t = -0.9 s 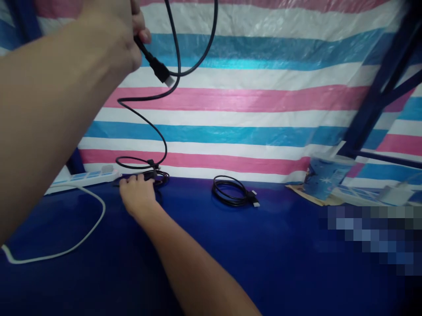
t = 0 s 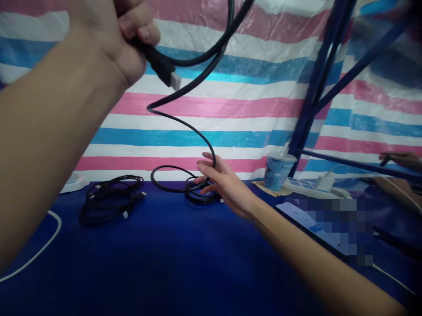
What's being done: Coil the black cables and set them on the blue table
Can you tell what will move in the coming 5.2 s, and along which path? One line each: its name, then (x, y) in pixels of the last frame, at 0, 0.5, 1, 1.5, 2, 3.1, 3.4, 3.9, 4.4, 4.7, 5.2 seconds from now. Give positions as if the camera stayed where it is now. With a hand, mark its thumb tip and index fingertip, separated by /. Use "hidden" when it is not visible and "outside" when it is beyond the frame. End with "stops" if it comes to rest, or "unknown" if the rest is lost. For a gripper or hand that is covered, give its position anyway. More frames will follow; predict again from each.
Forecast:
black HDMI cable: (188, 101) (207, 201) (193, 237) (183, 227) (184, 212) (201, 221) (204, 214) (192, 190) (192, 183) (192, 206) (200, 208)
right hand: (200, 166)/(199, 158) (293, 166)/(281, 168) (229, 223)/(229, 223) (201, 190)/(197, 191) (212, 193)/(195, 175) (195, 193)/(190, 186) (201, 181)/(196, 178) (191, 184)/(188, 183) (170, 212)/(174, 211) (174, 212)/(188, 212) (199, 188)/(204, 190)

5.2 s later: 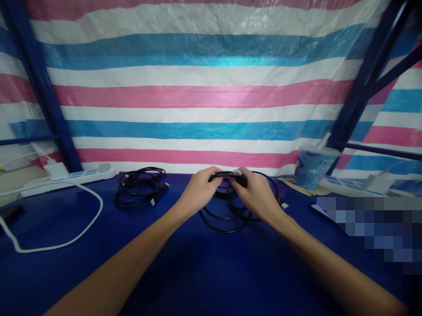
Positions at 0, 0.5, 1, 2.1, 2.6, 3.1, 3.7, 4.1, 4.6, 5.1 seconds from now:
black HDMI cable: (229, 200) (218, 183) (228, 183) (204, 171) (216, 180) (214, 208) (250, 165) (220, 190) (221, 204) (221, 179)
left hand: (224, 178)/(228, 174) (193, 159)/(195, 158) (218, 176)/(219, 165) (191, 156)/(191, 168) (205, 161)/(201, 172) (228, 184)/(215, 190) (202, 165)/(207, 181) (224, 175)/(216, 177) (234, 195)/(221, 194) (228, 172)/(231, 183)
right hand: (227, 179)/(232, 182) (237, 164)/(231, 164) (230, 171)/(227, 169) (199, 215)/(195, 181) (223, 172)/(225, 177) (222, 184)/(224, 185) (263, 144)/(258, 150) (224, 175)/(224, 180) (236, 187)/(226, 172) unknown

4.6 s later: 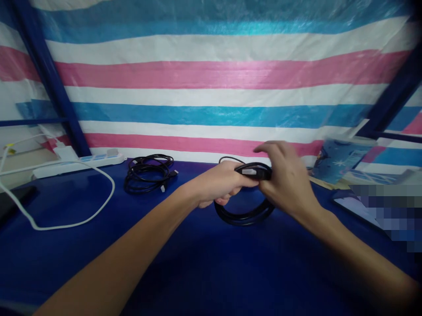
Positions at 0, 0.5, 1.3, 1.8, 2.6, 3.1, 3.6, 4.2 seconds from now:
black HDMI cable: (245, 195) (253, 165) (239, 172) stops
black HDMI cable: (148, 179) (148, 179) (148, 179) (148, 179) (144, 173) (212, 175) (215, 196) (221, 215)
left hand: (264, 185)/(247, 183) (261, 158)/(267, 170) (231, 162)/(228, 158) (237, 159)/(238, 156) (155, 119)/(151, 131) (175, 111)/(176, 127) (201, 153)/(190, 167) (233, 248)/(248, 202)

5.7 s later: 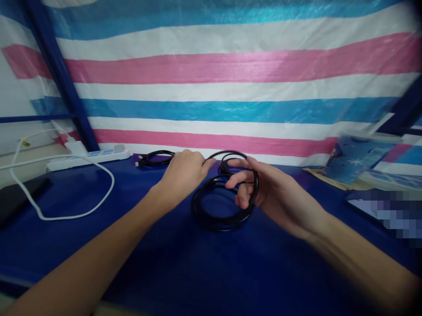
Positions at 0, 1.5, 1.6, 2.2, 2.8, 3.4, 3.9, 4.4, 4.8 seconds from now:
black HDMI cable: (224, 195) (236, 192) (238, 194) (249, 202) (238, 175) (247, 198) (238, 162) (241, 185) (243, 195)
left hand: (216, 159)/(201, 172) (230, 165)/(227, 164) (228, 163)/(220, 167) (241, 186)/(265, 174) (213, 143)/(215, 138) (234, 166)/(240, 146) (213, 156)/(225, 160) (228, 168)/(230, 160) (262, 198)/(270, 176)
right hand: (245, 159)/(229, 166) (246, 156)/(237, 181) (248, 154)/(236, 175) (244, 196)/(235, 152) (240, 165)/(232, 166) (239, 176)/(239, 182) (210, 204)/(205, 182) (229, 177)/(236, 184) (239, 198)/(229, 186)

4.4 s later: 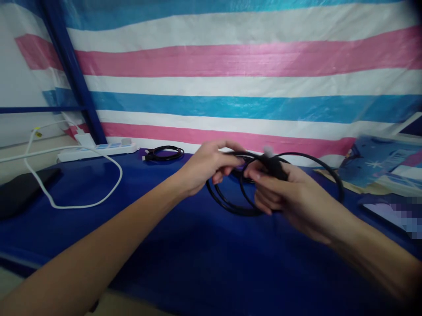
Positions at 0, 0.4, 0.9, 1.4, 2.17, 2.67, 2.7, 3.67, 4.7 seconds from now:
black HDMI cable: (254, 183) (258, 194) (273, 175) (264, 169) (247, 171) (265, 199) (264, 201) (257, 178) (259, 148)
left hand: (243, 164)/(246, 157) (284, 197)/(292, 174) (254, 158)/(270, 149) (254, 159)/(234, 166) unknown
right hand: (247, 173)/(254, 181) (254, 196)/(244, 184) (275, 163)/(266, 160) (261, 172)/(255, 165) (231, 208)/(221, 201) (259, 192)/(258, 189) (261, 195)/(260, 194) (257, 162)/(253, 164) (247, 181)/(245, 172)

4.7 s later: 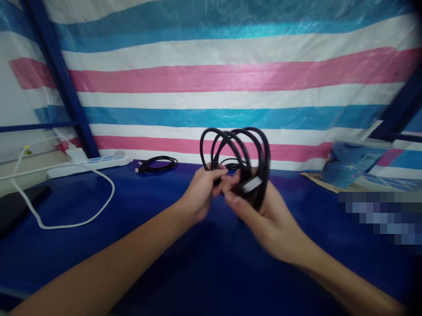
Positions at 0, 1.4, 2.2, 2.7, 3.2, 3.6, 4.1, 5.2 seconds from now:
black HDMI cable: (237, 162) (228, 175) (230, 178) (227, 180) (239, 186) (229, 203) (236, 210) (238, 169)
left hand: (224, 168)/(223, 168) (203, 157)/(206, 155) (209, 156)/(211, 162) (208, 154)/(206, 141) (230, 165)/(227, 159) (249, 178)/(241, 169) (245, 169)/(232, 184) (173, 171)/(171, 165)
right hand: (226, 195)/(224, 186) (244, 173)/(233, 167) (239, 170)/(237, 167) (238, 171)/(237, 168) (240, 168)/(241, 176) (241, 181)/(232, 162) (233, 186)/(231, 182) (247, 165)/(245, 167)

